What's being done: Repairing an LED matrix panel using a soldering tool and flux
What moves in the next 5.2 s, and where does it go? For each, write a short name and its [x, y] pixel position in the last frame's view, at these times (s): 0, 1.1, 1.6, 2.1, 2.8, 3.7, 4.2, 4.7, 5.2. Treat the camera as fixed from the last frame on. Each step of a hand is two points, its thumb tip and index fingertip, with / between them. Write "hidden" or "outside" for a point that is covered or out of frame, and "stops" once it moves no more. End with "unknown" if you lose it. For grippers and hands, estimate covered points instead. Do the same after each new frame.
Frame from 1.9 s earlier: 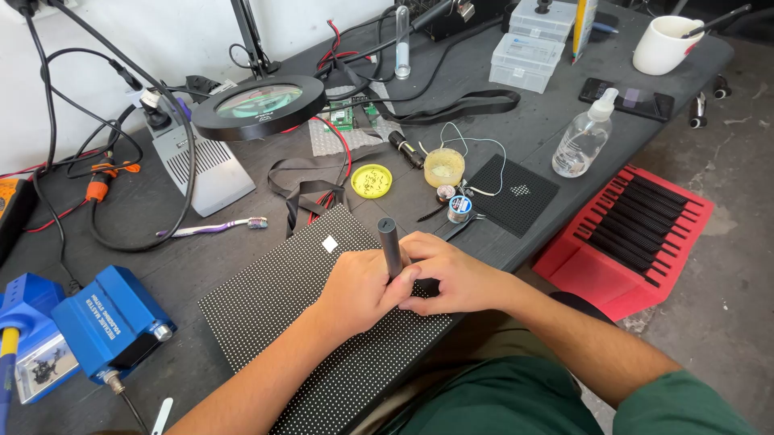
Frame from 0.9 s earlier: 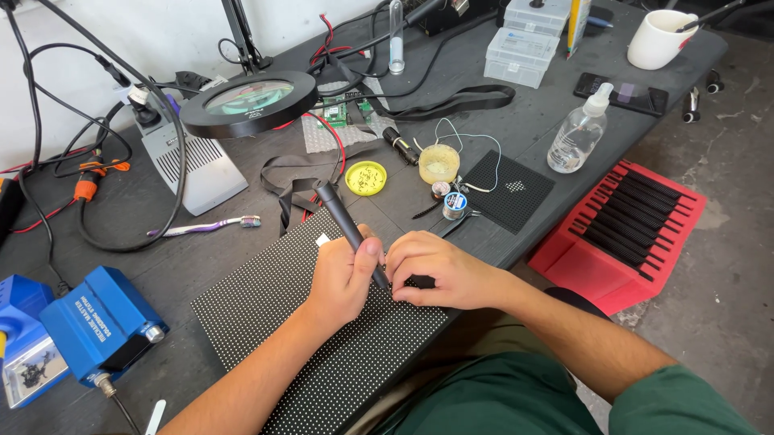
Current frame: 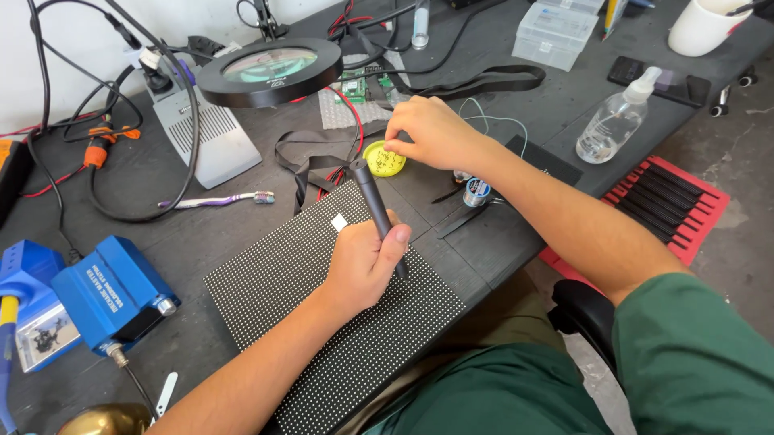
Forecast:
dark gray pen-style electric screwdriver: [380, 219] [437, 202] [442, 215] [441, 216] [443, 223] stops
left hand: [402, 224]/[402, 250] [457, 215]/[434, 232] [457, 224]/[436, 243] [455, 225]/[435, 244] [462, 232]/[435, 249] stops
right hand: [389, 144]/[397, 145] [447, 282]/[443, 264] [448, 283]/[444, 265] [449, 282]/[443, 265] [443, 274]/[448, 265] [436, 272]/[448, 267] stops

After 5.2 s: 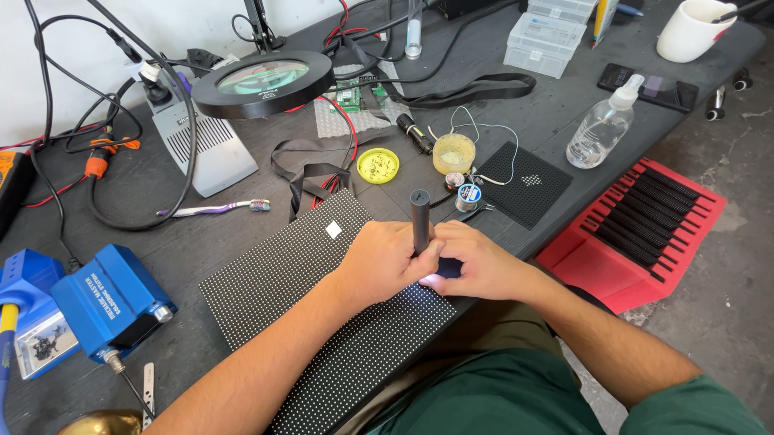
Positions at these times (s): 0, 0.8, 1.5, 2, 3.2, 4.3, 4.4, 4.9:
dark gray pen-style electric screwdriver: [421, 232] [421, 234] [407, 223] [397, 214] [362, 187] [384, 213] [389, 216] [415, 224]
left hand: [441, 238]/[422, 256] [440, 239]/[423, 256] [430, 231]/[418, 249] [420, 220]/[411, 245] [386, 188]/[389, 220] [404, 229]/[397, 244] [410, 233]/[406, 246] [438, 243]/[425, 248]
right hand: [420, 278]/[434, 274] [420, 276]/[432, 276] [422, 278]/[426, 276] [424, 274]/[427, 276] [438, 236]/[440, 240] [419, 241]/[417, 241] [430, 264]/[425, 260] [448, 328]/[426, 265]

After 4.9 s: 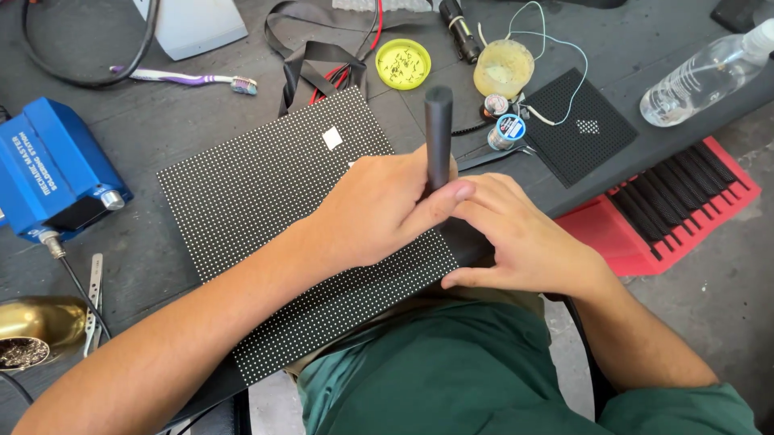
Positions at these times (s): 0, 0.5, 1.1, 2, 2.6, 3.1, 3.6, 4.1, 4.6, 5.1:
dark gray pen-style electric screwdriver: [438, 157] [447, 173] [449, 177] [451, 179] [479, 204] [481, 202] [483, 203] [483, 201] [480, 199] [475, 198]
left hand: [464, 191]/[441, 190] [469, 211]/[445, 204] [473, 213]/[450, 206] [473, 217]/[451, 208] [507, 231]/[468, 228] [508, 228]/[473, 234] [510, 227]/[472, 240] [515, 225]/[472, 240] [506, 224]/[467, 238] [503, 224]/[470, 236]
right hand: [444, 287]/[435, 208] [444, 287]/[435, 204] [444, 288]/[436, 202] [444, 287]/[436, 206] [451, 256]/[466, 234] [451, 253]/[467, 236] [450, 255]/[480, 243] [449, 257]/[479, 245] [450, 257]/[473, 243] [452, 257]/[467, 245]

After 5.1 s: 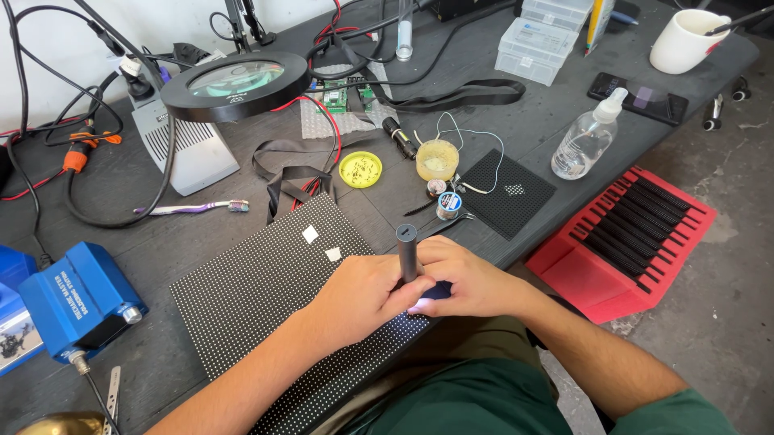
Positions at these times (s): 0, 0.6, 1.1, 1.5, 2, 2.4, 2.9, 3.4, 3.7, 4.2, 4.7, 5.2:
dark gray pen-style electric screwdriver: [409, 261] [408, 262] [381, 248] [339, 221] [351, 233] [361, 235] [387, 260] [403, 274] [405, 274] [417, 279] [439, 287] [440, 286]
left hand: [432, 276]/[412, 291] [431, 276]/[411, 290] [408, 261]/[407, 276] [356, 220]/[375, 248] [370, 237]/[377, 262] [377, 240]/[378, 264] [411, 273]/[406, 281] [427, 292]/[421, 292] [427, 292]/[422, 292] [438, 299]/[424, 297] [453, 308]/[428, 309] [456, 305]/[430, 309]
right hand: [404, 310]/[417, 299] [406, 309]/[416, 298] [407, 306]/[410, 303] [404, 286]/[408, 287] [352, 164]/[359, 163] [389, 217]/[387, 218] [424, 336]/[415, 291] [417, 328]/[421, 295] [418, 328]/[422, 295] [416, 329]/[428, 297] [429, 324]/[441, 306] [430, 323]/[440, 310]

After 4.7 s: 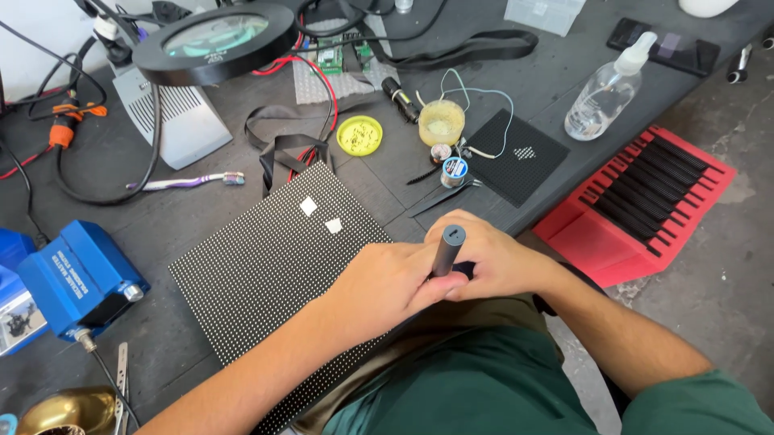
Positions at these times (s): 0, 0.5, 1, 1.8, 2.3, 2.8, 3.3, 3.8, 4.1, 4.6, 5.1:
dark gray pen-style electric screwdriver: [444, 257] [445, 256] [443, 256] [440, 254] [437, 257] [433, 254] [367, 211] [359, 203] [356, 202] [351, 201] [343, 199]
left hand: [459, 279]/[432, 281] [462, 276]/[435, 280] [458, 280]/[449, 270] [458, 279]/[444, 271] [457, 279]/[444, 270] [453, 277]/[443, 265] [386, 217]/[407, 240] [374, 207]/[398, 237] [368, 203]/[395, 232] [366, 202]/[389, 236] [355, 198]/[379, 233]
right hand: [434, 295]/[446, 276] [435, 294]/[445, 280] [436, 288]/[441, 279] [434, 287]/[442, 279] [434, 287]/[449, 281] [431, 294]/[438, 284] [428, 297]/[429, 294] [421, 296]/[431, 290] [419, 297]/[429, 288] [413, 292]/[424, 286] [408, 293]/[416, 287]

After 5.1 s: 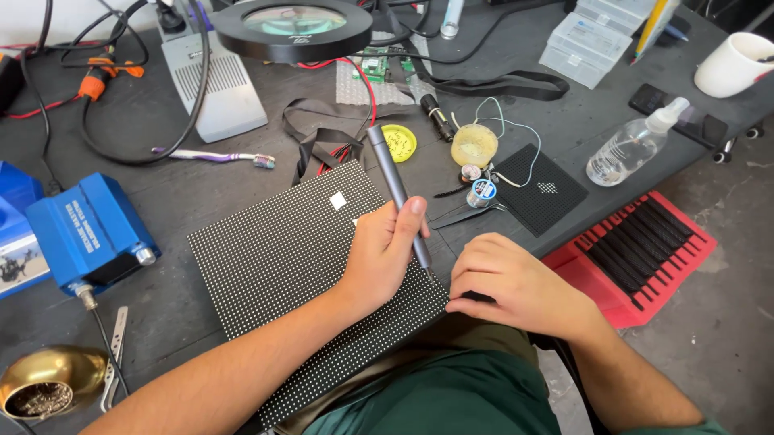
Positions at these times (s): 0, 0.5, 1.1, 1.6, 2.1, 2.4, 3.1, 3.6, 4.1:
dark gray pen-style electric screwdriver: [400, 198] [402, 198] [400, 199] [398, 199] [400, 205] [401, 203] [445, 230] [456, 244] [463, 254]
left hand: [415, 199]/[427, 238] [418, 198]/[426, 236] [416, 199]/[425, 236] [414, 199]/[423, 236] [415, 207]/[419, 244] [416, 213]/[422, 247] [463, 250]/[445, 268] [471, 267]/[444, 280] [474, 278]/[457, 278]
right hand: [445, 300]/[454, 295] [445, 299]/[450, 297] [445, 297]/[448, 298] [454, 275]/[459, 275] [395, 129]/[407, 131] [396, 138]/[402, 140] [450, 307]/[446, 277] [448, 306]/[455, 282] [449, 305]/[448, 280]

